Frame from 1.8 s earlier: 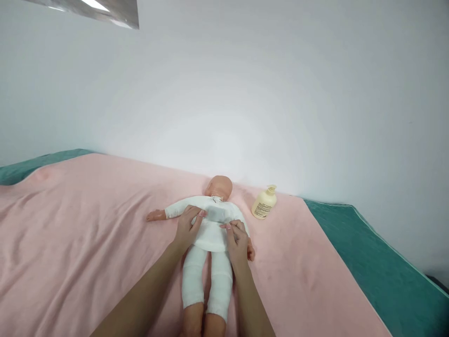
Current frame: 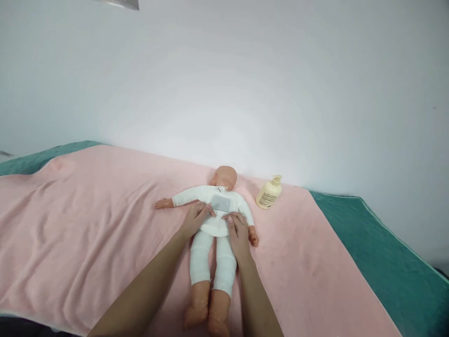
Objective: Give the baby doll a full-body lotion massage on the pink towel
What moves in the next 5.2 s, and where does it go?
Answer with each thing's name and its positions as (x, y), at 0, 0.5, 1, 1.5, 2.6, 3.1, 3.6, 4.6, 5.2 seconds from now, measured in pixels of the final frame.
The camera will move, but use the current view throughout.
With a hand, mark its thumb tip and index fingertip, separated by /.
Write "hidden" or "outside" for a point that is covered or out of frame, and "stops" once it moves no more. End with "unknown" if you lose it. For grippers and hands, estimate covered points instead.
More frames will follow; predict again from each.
left hand: (209, 203)/(214, 215) (208, 198)/(213, 210) (215, 187)/(219, 196) (216, 191)/(218, 195) (217, 193)/(219, 192) (209, 191)/(214, 192) (211, 216)/(214, 226) (211, 212)/(215, 221) (210, 210)/(215, 216)
right hand: (230, 217)/(222, 217) (228, 212)/(221, 215) (227, 194)/(222, 200) (225, 197)/(221, 197) (224, 197)/(221, 191) (230, 198)/(227, 192) (228, 223)/(219, 228) (230, 219)/(221, 223) (231, 217)/(222, 217)

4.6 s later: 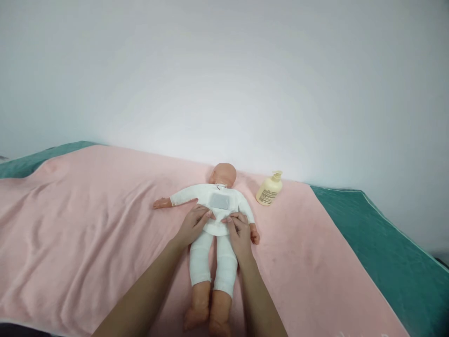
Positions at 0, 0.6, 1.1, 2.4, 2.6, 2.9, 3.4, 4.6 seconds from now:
left hand: (210, 211)/(214, 220) (209, 209)/(214, 215) (209, 203)/(214, 210) (216, 190)/(218, 193) (216, 190)/(218, 191) (217, 191)/(218, 193) (217, 192)/(219, 191) (212, 212)/(213, 221)
right hand: (229, 217)/(221, 222) (230, 216)/(222, 216) (230, 210)/(222, 212) (225, 195)/(220, 195) (224, 195)/(220, 192) (224, 195)/(219, 194) (223, 195)/(220, 190) (227, 219)/(218, 226)

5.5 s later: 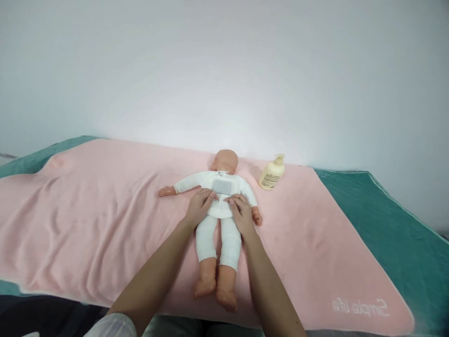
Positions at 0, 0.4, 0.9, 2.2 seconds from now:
left hand: (214, 192)/(217, 200) (213, 191)/(217, 199) (211, 184)/(216, 192) (221, 181)/(222, 178)
right hand: (232, 199)/(224, 200) (231, 200)/(225, 197) (233, 189)/(225, 195) (224, 182)/(222, 178)

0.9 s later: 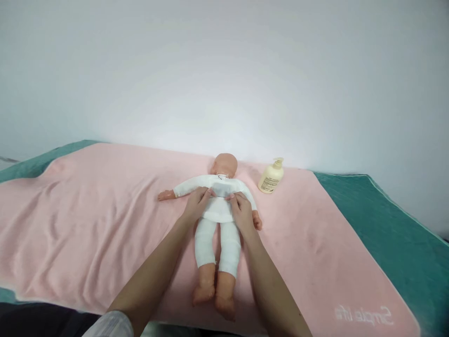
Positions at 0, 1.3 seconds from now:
left hand: (211, 188)/(215, 195) (221, 185)/(222, 182)
right hand: (232, 193)/(225, 198) (224, 186)/(222, 182)

